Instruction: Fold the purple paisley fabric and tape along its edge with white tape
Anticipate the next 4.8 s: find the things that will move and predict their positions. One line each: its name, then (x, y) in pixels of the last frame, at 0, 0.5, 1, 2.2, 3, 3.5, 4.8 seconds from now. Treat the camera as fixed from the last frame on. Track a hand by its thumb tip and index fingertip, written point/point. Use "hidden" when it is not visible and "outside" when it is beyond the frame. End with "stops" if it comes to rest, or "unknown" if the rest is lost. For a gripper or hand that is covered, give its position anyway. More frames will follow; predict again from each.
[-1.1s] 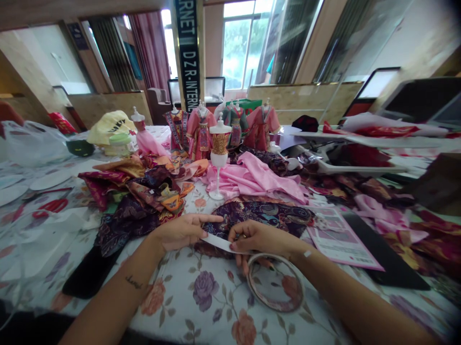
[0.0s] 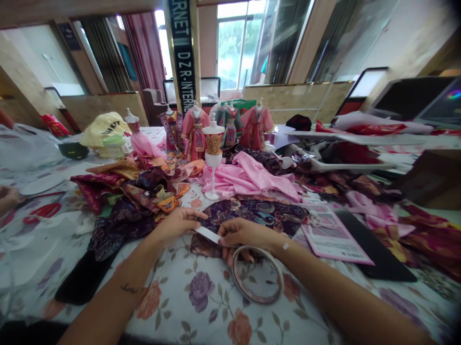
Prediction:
roll of white tape: (257, 274) (245, 256) (242, 257) (242, 258) (243, 260) (259, 257) (259, 251)
purple paisley fabric: (246, 218) (243, 212) (242, 212) (241, 213) (238, 213) (238, 213) (230, 210)
strip of white tape: (208, 234) (203, 217) (203, 218) (202, 215) (207, 218) stops
left hand: (205, 225)/(207, 217) (206, 213)/(204, 218) (207, 216)/(204, 223) unknown
right hand: (217, 243)/(220, 242) (214, 228)/(215, 227) (213, 229)/(213, 227) (213, 229)/(216, 222) (229, 229)/(230, 229) (235, 235)/(227, 225) (229, 239)/(237, 242)

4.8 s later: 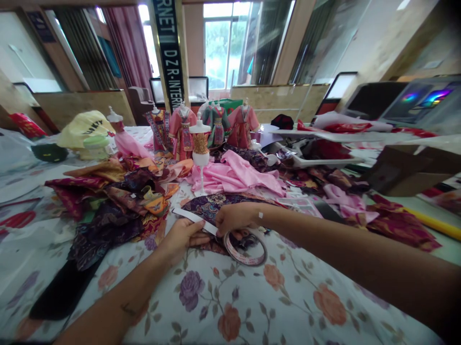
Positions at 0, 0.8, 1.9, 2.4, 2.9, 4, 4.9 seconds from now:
roll of white tape: (245, 245) (256, 232) (256, 231) (255, 238) (253, 242) (253, 244) (241, 246)
strip of white tape: (196, 219) (198, 219) (203, 220) (201, 220) (199, 221) (202, 218) (194, 209)
left hand: (207, 222)/(211, 224) (201, 217)/(207, 219) (222, 234)/(211, 216) (221, 237)/(212, 218) (225, 239)/(219, 221) (201, 212)/(207, 213) (185, 229)/(187, 210)
right hand: (217, 236)/(225, 238) (232, 228)/(234, 230) (230, 226)/(236, 228) (232, 232)/(233, 237) (229, 236)/(234, 238) (235, 236)/(235, 240) (221, 229)/(221, 231)

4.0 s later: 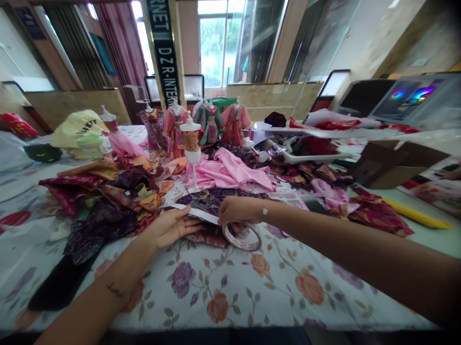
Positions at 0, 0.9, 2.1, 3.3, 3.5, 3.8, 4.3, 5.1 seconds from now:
roll of white tape: (241, 235) (230, 237) (228, 233) (231, 240) (235, 238) (233, 237) (231, 239) (214, 246)
purple paisley fabric: (210, 204) (207, 203) (201, 201) (203, 203) (204, 201) (206, 203) (203, 202) (208, 204)
strip of white tape: (194, 212) (187, 205) (185, 209) (187, 208) (188, 205) (190, 204) (187, 209) (181, 208)
left hand: (193, 207)/(199, 208) (178, 223)/(180, 205) (204, 223)/(205, 226) (203, 207)/(199, 220) (205, 205)/(201, 217) (202, 200)/(205, 214) (211, 212)/(208, 216) (210, 205)/(206, 219)
right hand: (225, 228)/(225, 232) (212, 222)/(212, 224) (208, 219)/(211, 221) (210, 221)/(212, 225) (212, 221)/(216, 224) (212, 220)/(217, 223) (210, 219)/(210, 225) (211, 214)/(209, 218)

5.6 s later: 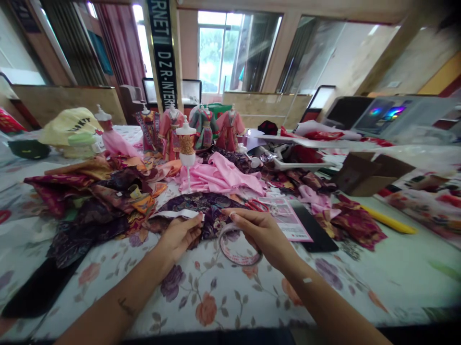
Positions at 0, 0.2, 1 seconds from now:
roll of white tape: (241, 244) (248, 244) (275, 175)
left hand: (203, 215)/(199, 217) (214, 229)/(215, 248) (211, 238)/(223, 233)
right hand: (232, 215)/(224, 214) (236, 216)/(231, 198) (274, 157)/(279, 141)

